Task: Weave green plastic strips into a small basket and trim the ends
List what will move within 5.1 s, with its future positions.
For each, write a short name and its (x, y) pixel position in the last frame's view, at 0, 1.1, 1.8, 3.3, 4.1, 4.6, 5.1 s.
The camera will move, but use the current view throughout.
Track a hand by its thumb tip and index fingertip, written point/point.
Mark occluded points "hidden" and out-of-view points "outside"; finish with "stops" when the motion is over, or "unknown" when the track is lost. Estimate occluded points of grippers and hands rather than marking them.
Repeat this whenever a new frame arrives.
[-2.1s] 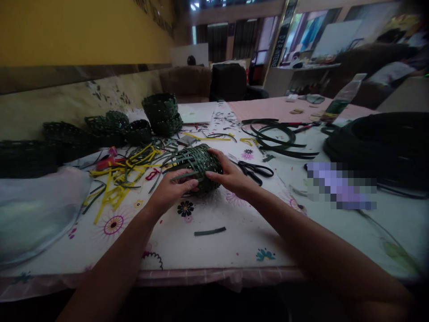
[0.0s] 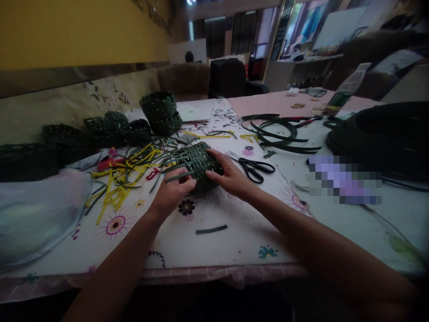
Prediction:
unfinished green woven basket: (198, 166) (193, 164) (193, 166) (180, 172) stops
black-handled scissors: (252, 166) (252, 166) (247, 166) (218, 178) (207, 172) (206, 172) (211, 177)
short green strip offcut: (212, 230) (208, 231) (218, 206) stops
left hand: (196, 181)/(188, 185) (186, 171)/(176, 175) (184, 169)/(175, 174) (170, 159)/(167, 165) stops
right hand: (208, 172)/(206, 151) (214, 232)/(213, 228) (257, 172)/(247, 161) (241, 182)/(219, 170) (227, 169)/(212, 165) (228, 168)/(208, 164) (226, 178)/(210, 169)

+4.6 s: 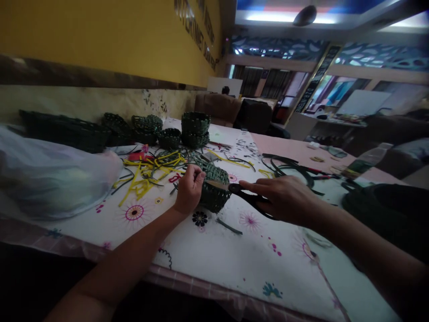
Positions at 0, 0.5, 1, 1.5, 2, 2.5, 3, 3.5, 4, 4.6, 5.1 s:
black-handled scissors: (241, 191) (239, 197) (240, 200) (240, 201) (257, 190) (265, 196) stops
left hand: (204, 172)/(202, 175) (203, 170)/(200, 174) (207, 170)/(202, 175) (208, 171)/(202, 174) (211, 173)/(204, 176) (216, 179)/(208, 178) (212, 180)/(202, 181) (211, 182)/(203, 182) (210, 182)/(203, 184) stops
right hand: (256, 194)/(238, 185) (248, 203)/(236, 190) (244, 213)/(234, 198) (246, 210)/(238, 212) (263, 197)/(260, 190) (223, 204)/(231, 174) (221, 190)/(224, 171) (223, 191)/(225, 172) (223, 192)/(225, 172) stops

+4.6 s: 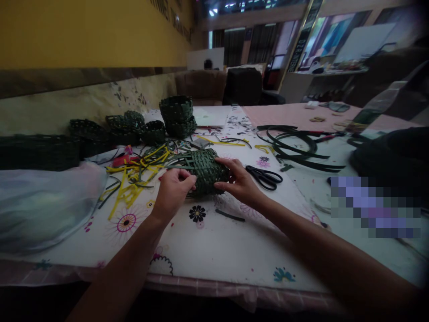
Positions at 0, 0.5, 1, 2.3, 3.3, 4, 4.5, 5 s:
left hand: (196, 176)/(192, 180) (196, 177)/(190, 181) (200, 177)/(193, 183) (199, 179)/(187, 181) (202, 180)/(191, 183) (200, 176)/(195, 178) (203, 180)/(199, 176) (202, 181)/(200, 177)

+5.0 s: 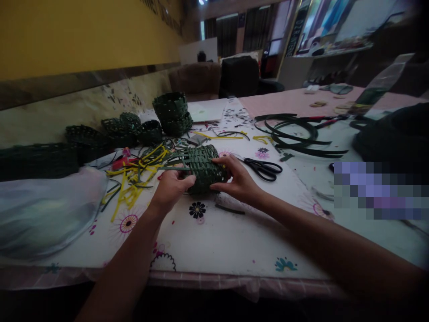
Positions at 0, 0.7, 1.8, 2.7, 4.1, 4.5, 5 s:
left hand: (197, 177)/(196, 173) (194, 177)/(193, 178) (199, 180)/(200, 171) (203, 178)/(202, 171) (203, 170)/(204, 171) (209, 176)/(207, 168) (208, 174)/(207, 171)

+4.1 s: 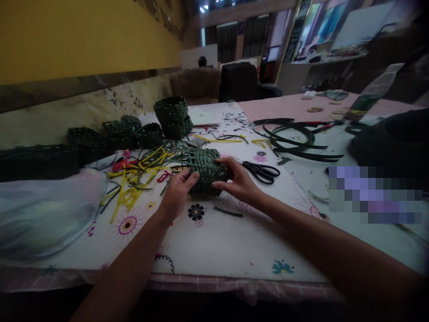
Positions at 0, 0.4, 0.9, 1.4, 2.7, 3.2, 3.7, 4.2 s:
left hand: (202, 173)/(203, 173) (208, 179)/(206, 171) (207, 176)/(206, 173) (198, 172)/(198, 179) (194, 172)/(193, 180) (190, 172)/(190, 179) (208, 182)/(200, 187) (202, 180)/(198, 189)
right hand: (211, 185)/(215, 163) (212, 184)/(216, 164) (210, 187)/(215, 167) (214, 187)/(215, 165) (208, 190)/(214, 169) (212, 193)/(218, 157) (211, 192)/(214, 167) (212, 194)/(219, 187)

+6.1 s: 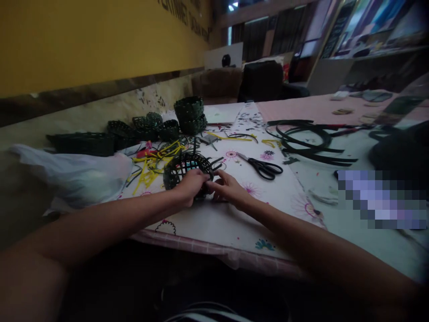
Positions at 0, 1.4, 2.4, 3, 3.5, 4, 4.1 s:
unfinished green woven basket: (188, 174) (214, 156) (202, 152) (201, 153) (204, 155) (208, 161) (208, 162)
left hand: (211, 176)/(206, 178) (202, 168)/(210, 156) (187, 156)/(199, 158) (186, 156)/(199, 158) (188, 159)/(200, 159) (198, 170)/(202, 157) (198, 170)/(202, 156)
right hand: (205, 182)/(208, 179) (225, 161)/(229, 168) (229, 152)/(227, 158) (230, 151)/(226, 158) (228, 155)/(231, 163) (222, 168)/(226, 166) (222, 168)/(227, 166)

